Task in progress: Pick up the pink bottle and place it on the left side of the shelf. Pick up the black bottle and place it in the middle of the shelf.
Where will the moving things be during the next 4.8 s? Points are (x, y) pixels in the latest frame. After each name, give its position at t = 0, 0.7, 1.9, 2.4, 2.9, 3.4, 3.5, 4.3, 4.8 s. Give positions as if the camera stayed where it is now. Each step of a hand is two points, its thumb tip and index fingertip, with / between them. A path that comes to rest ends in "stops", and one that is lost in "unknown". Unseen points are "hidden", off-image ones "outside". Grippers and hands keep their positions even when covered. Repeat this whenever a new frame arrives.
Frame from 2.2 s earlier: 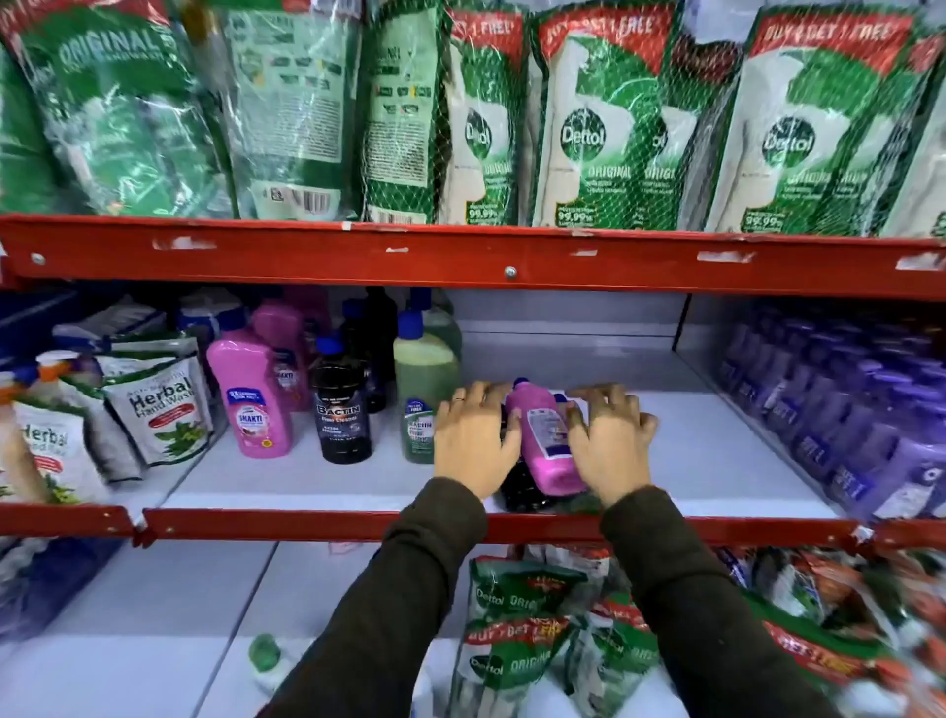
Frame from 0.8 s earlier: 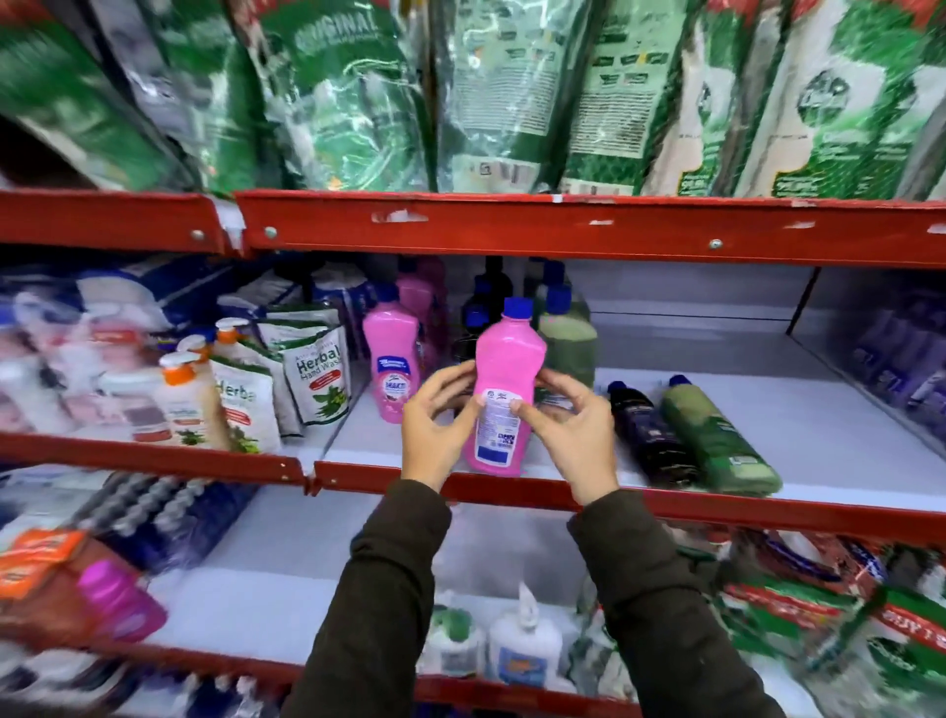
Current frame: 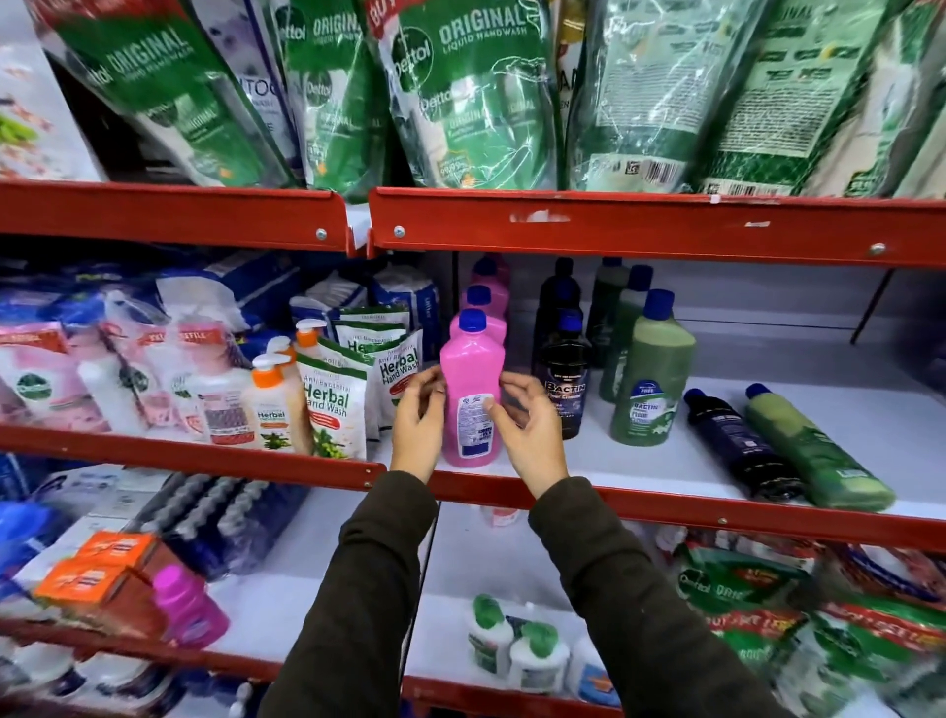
black bottle with blue cap: (742, 447) (742, 447) (742, 447) (731, 442) (768, 426) (669, 412) (632, 408) (565, 411) (564, 405)
left hand: (439, 386)/(445, 369) (431, 385)/(447, 379) (666, 435)/(664, 408) (721, 430)/(697, 443) (759, 430)/(731, 401) (647, 430)/(629, 390) (610, 426)/(594, 385) (532, 412)/(514, 374) (558, 410)/(538, 377)
right hand: (488, 407)/(500, 383) (468, 420)/(484, 391) (747, 428)/(747, 401) (759, 439)/(746, 436) (790, 431)/(777, 409) (689, 426)/(694, 388) (651, 426)/(661, 386) (592, 422)/(598, 400) (572, 441)/(584, 404)

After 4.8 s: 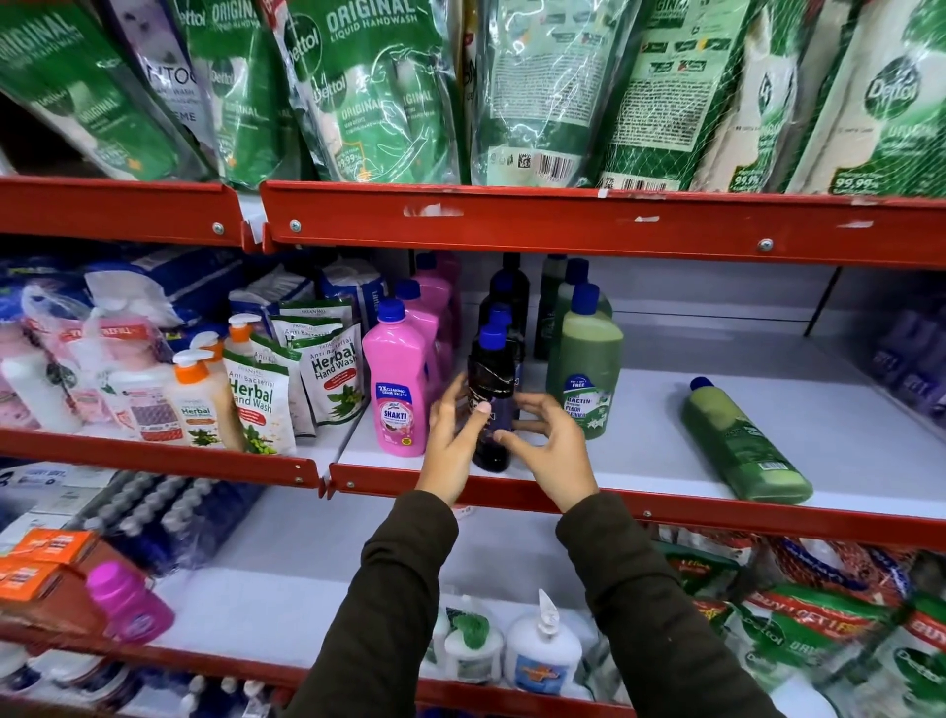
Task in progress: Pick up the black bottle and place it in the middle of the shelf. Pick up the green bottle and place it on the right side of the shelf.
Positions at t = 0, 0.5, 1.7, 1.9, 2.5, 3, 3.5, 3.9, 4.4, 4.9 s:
green bottle with blue cap: (743, 443) (743, 443) (729, 403) (684, 395) (608, 401) (600, 400) (590, 401) (600, 396) (603, 398) (606, 411)
left hand: (483, 405)/(467, 372) (457, 397)/(470, 388) (704, 424)/(692, 398) (648, 425)/(636, 387) (571, 422)/(570, 401) (569, 423)/(559, 387) (555, 405)/(567, 387) (572, 412)/(571, 393) (536, 407)/(566, 388) (563, 421)/(570, 396)
right hand: (497, 436)/(512, 399) (522, 428)/(527, 395) (747, 421)/(764, 393) (698, 424)/(717, 386) (623, 432)/(650, 398) (588, 456)/(626, 396) (606, 449)/(612, 407) (637, 434)/(629, 406) (682, 410)/(640, 386) (677, 421)/(644, 396)

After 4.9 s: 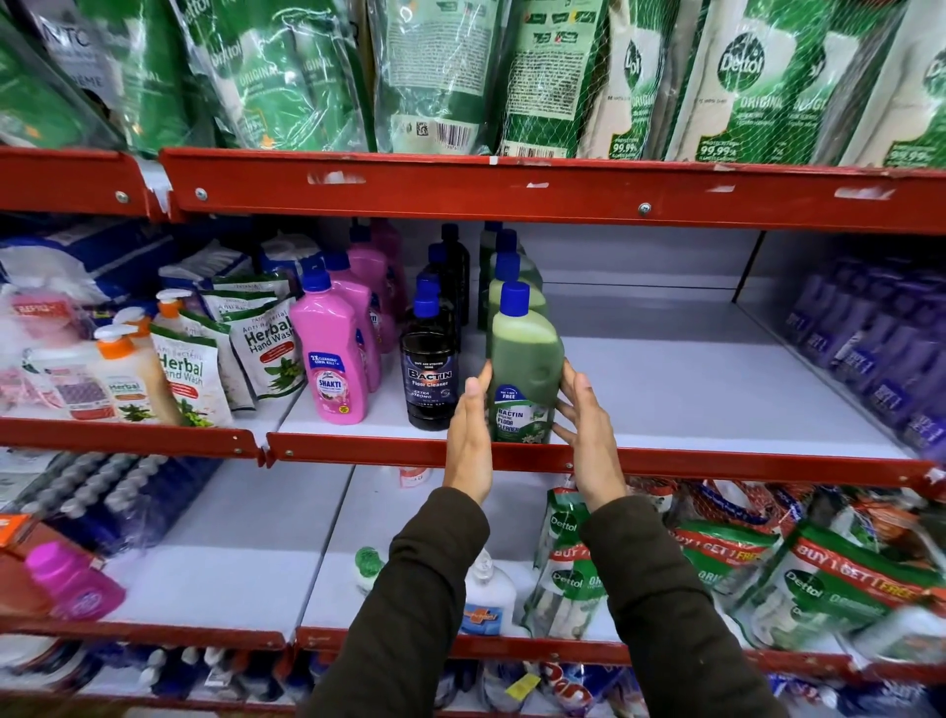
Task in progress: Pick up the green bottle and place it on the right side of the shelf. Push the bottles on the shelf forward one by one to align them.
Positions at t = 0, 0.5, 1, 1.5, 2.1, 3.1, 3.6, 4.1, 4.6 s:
pink bottle with blue cap: (331, 351) (331, 351) (331, 351) (331, 351) (327, 352) (318, 367) stops
left hand: (472, 378)/(491, 357) (419, 398)/(430, 365) (363, 347)/(407, 337) (369, 375)/(398, 354) (260, 345)/(301, 331) (263, 398)/(275, 367) (378, 394)/(401, 376) (464, 402)/(472, 368) (503, 397)/(479, 374)
right hand: (581, 375)/(559, 355) (552, 411)/(538, 377) (465, 366)/(454, 349) (446, 389)/(461, 364) (355, 362)/(357, 349) (424, 414)/(423, 388) (436, 408)/(452, 378) (571, 416)/(578, 387) (549, 414)/(559, 382)

